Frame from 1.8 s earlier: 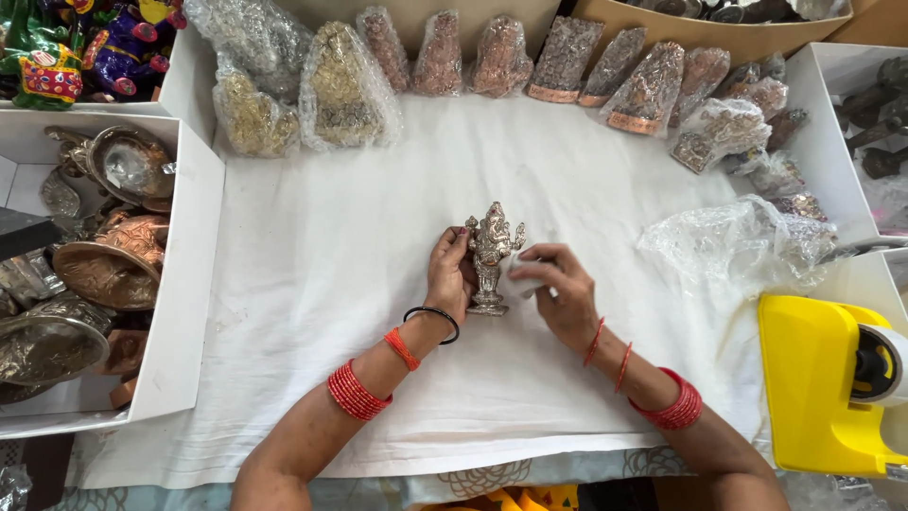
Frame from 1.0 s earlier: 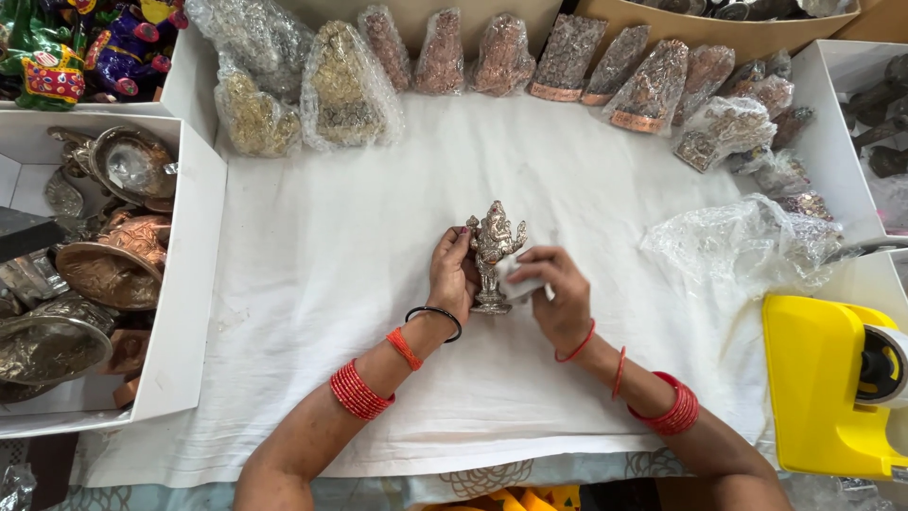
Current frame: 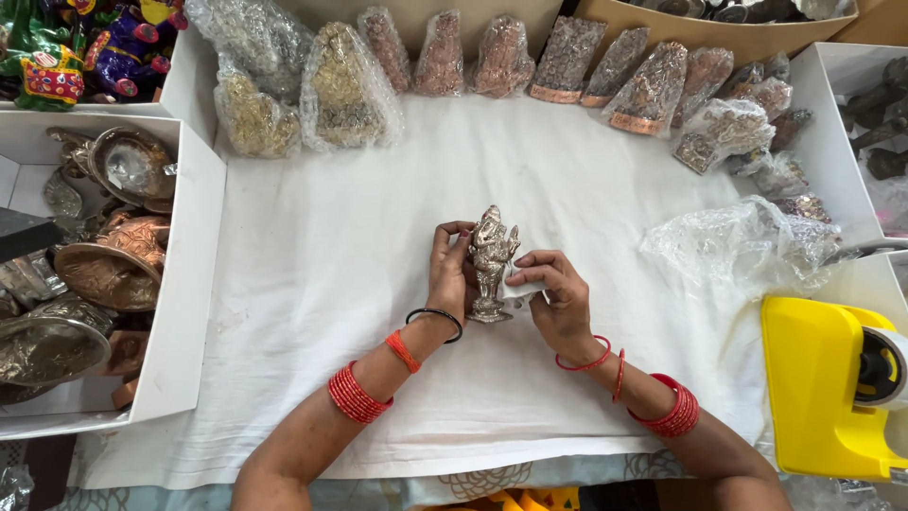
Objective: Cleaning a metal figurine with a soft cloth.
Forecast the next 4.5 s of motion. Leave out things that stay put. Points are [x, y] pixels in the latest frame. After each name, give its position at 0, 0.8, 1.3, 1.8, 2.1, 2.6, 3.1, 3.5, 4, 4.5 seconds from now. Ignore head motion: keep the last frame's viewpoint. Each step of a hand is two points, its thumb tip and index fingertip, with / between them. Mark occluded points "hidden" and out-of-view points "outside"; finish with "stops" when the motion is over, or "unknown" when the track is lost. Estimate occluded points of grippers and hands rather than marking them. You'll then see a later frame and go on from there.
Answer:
small white cleaning cloth: [521, 284] [503, 283] [499, 280] [499, 267] [519, 257] [508, 268] [487, 284] [481, 292] [501, 288] [482, 297]
left hand: [467, 232]/[473, 228] [473, 225]/[523, 241] [472, 227]/[515, 239] [477, 231]/[516, 238] [480, 230]/[511, 234] [461, 226]/[503, 226] [464, 229]/[495, 222] [464, 232]/[495, 224] [452, 225]/[486, 218] [477, 241]/[495, 224]
right hand: [531, 294]/[514, 280] [497, 303]/[490, 285] [505, 294]/[492, 280] [506, 283]/[492, 281] [520, 264]/[507, 255] [517, 277]/[499, 272] [514, 297]/[489, 295] [507, 303]/[480, 303] [526, 293]/[500, 289] [499, 312]/[483, 307]

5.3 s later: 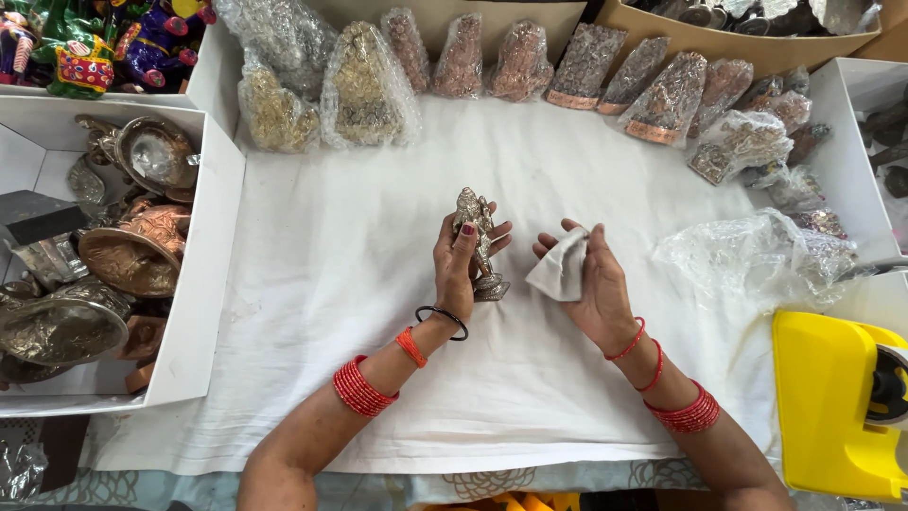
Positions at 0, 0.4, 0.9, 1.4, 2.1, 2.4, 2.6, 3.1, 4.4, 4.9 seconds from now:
small white cleaning cloth: [560, 265] [558, 254] [618, 244] [537, 266] [489, 300] [512, 295] [520, 292] [516, 295] [498, 310] [519, 302]
left hand: [467, 224]/[478, 206] [458, 218]/[474, 201] [462, 215]/[480, 203] [466, 218]/[483, 204] [464, 218]/[481, 208] [470, 222]/[485, 207] [470, 222]/[490, 209] [475, 225]/[492, 211] [468, 226]/[487, 210] [450, 224]/[474, 224]
right hand: [598, 230]/[568, 223] [570, 266]/[579, 211] [627, 225]/[634, 232] [545, 270]/[540, 239] [514, 306]/[487, 290] [533, 292]/[505, 285] [538, 285]/[520, 279] [530, 293]/[517, 289] [530, 312]/[503, 299] [534, 301]/[514, 292]

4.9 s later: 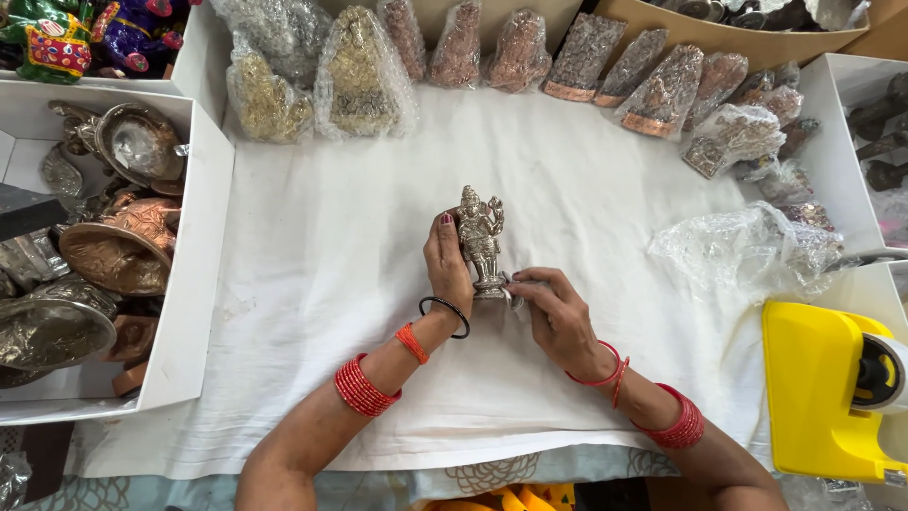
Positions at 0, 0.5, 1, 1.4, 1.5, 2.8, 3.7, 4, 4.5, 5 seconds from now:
silver metal Ganesha figurine: [481, 243] [477, 243] [478, 247] [482, 245] [479, 246] [483, 234] [486, 239] [487, 235] [490, 236] [500, 228]
small white cleaning cloth: [516, 297] [521, 302] [519, 294] [517, 302] [508, 304] [520, 280] [514, 281] [523, 292] [528, 284] [506, 263]
left hand: [445, 218]/[469, 219] [442, 221]/[454, 206] [442, 221]/[455, 215] [503, 235]/[459, 201] [508, 241]/[464, 210] [471, 221]/[476, 200] [495, 230]/[475, 224] [487, 222]/[464, 204] [478, 219]/[464, 203] [485, 223]/[480, 206]
right hand: [531, 296]/[511, 286] [528, 297]/[512, 290] [530, 294]/[514, 284] [523, 297]/[511, 297] [518, 304]/[505, 301] [534, 281]/[517, 269] [512, 310]/[503, 304] [518, 295]/[508, 285] [529, 279]/[514, 270] [506, 299]/[493, 272]

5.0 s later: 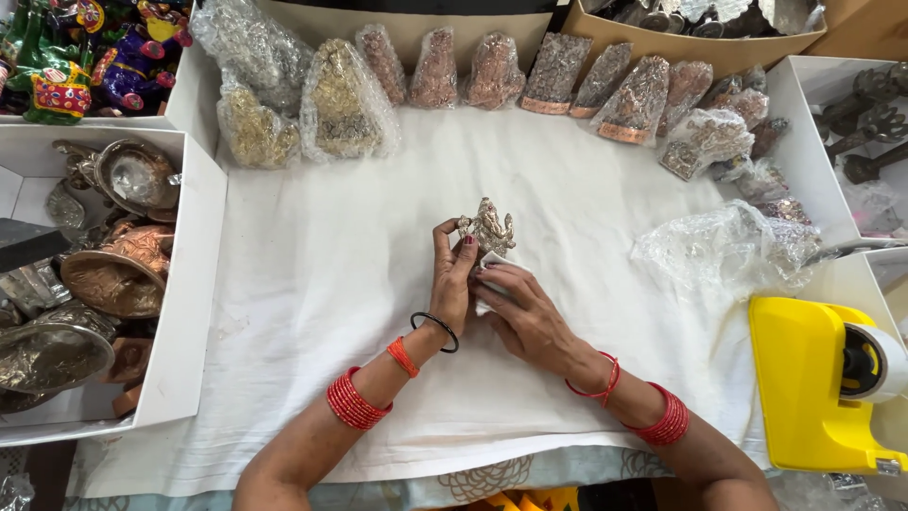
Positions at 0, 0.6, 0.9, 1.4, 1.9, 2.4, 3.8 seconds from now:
silver metal Ganesha figurine: [487, 244] [492, 247] [493, 252] [498, 255] [497, 256] [501, 253] [509, 252]
small white cleaning cloth: [491, 277] [499, 282] [529, 275] [524, 273] [522, 279] [503, 276] [511, 271]
left hand: [471, 240]/[466, 224] [478, 238]/[473, 226] [473, 236]/[471, 215] [478, 235]/[482, 213] [478, 236]/[481, 213] [483, 240]/[490, 217] [497, 245]/[498, 215]
right hand: [494, 312]/[478, 286] [492, 301]/[487, 285] [519, 277]/[517, 264] [521, 271]/[523, 269] [523, 270]/[517, 261] [519, 289]/[504, 281] [527, 298]/[511, 284]

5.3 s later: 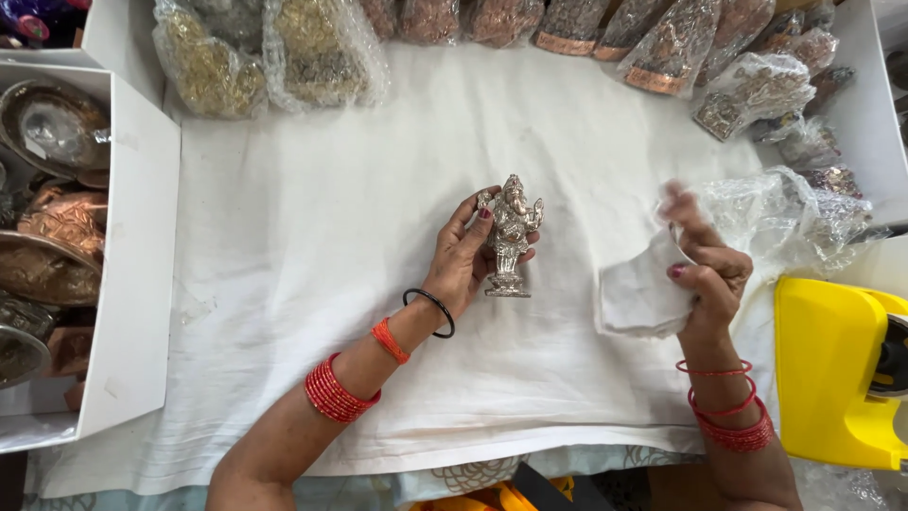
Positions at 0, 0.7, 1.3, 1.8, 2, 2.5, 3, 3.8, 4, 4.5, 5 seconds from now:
silver metal Ganesha figurine: [509, 237] [505, 239] [507, 240] [503, 230] [506, 230] [508, 236] [519, 252] [505, 241] [497, 234] [493, 227] [491, 222]
small white cleaning cloth: [643, 291] [571, 253] [560, 260] [585, 230] [583, 232] [581, 226] [582, 250] [531, 246] [530, 239] stops
left hand: [485, 208]/[503, 189] [485, 214]/[497, 189] [481, 211]/[501, 188] [481, 212]/[491, 179] [485, 211]/[493, 181] [506, 231]/[478, 178] [521, 240]/[537, 208] [497, 217]/[521, 201] [489, 208]/[514, 194] [487, 203]/[517, 194] [442, 188]/[501, 181]
right hand: [688, 275]/[672, 275] [560, 257]/[562, 249] [560, 287]/[553, 255] [564, 274]/[580, 252] [549, 287]/[565, 242] [564, 274]/[564, 260] [617, 234]/[610, 234] [534, 279]/[533, 281] [526, 274]/[522, 274] [516, 273]/[516, 267] [521, 285]/[517, 273]

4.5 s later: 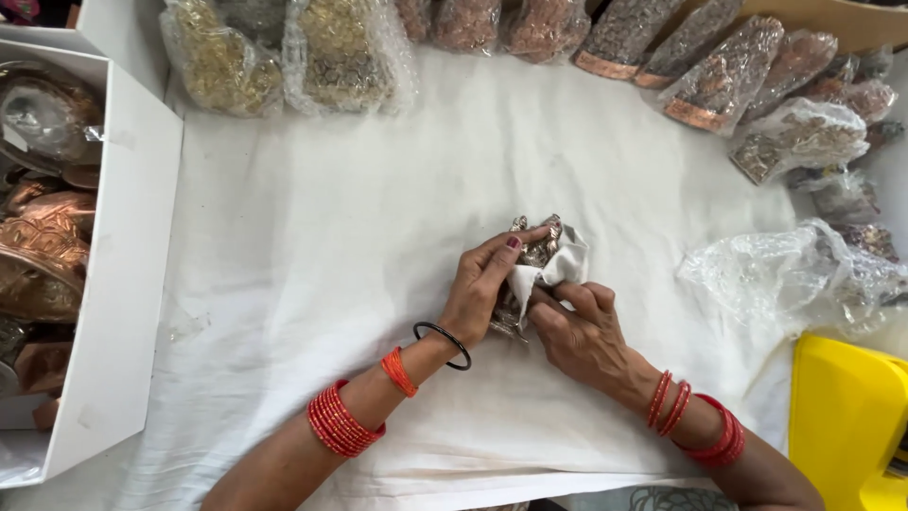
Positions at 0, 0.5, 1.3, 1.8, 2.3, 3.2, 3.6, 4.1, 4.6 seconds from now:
silver metal Ganesha figurine: [522, 270] [523, 268] [540, 253] [541, 160] [523, 147] [522, 147] [526, 150] [530, 152] [538, 155]
small white cleaning cloth: [549, 273] [549, 275] [559, 244] [564, 175] [554, 169] [549, 164] [550, 169] [528, 176] [528, 187]
left hand: [519, 244]/[550, 236] [477, 230]/[536, 222] [503, 171]/[556, 199] [487, 99]/[556, 106] [468, 99]/[533, 104] [459, 100]/[525, 99] [463, 103]/[530, 105] [469, 109]/[537, 111] [474, 110]/[540, 115]
right hand: [536, 313]/[539, 311] [539, 324]/[539, 315] [562, 286]/[561, 275] [558, 218]/[558, 208] [549, 212]/[545, 193] [551, 204]/[546, 189] [552, 209]/[545, 184] [536, 216]/[529, 196] [539, 221]/[527, 203]

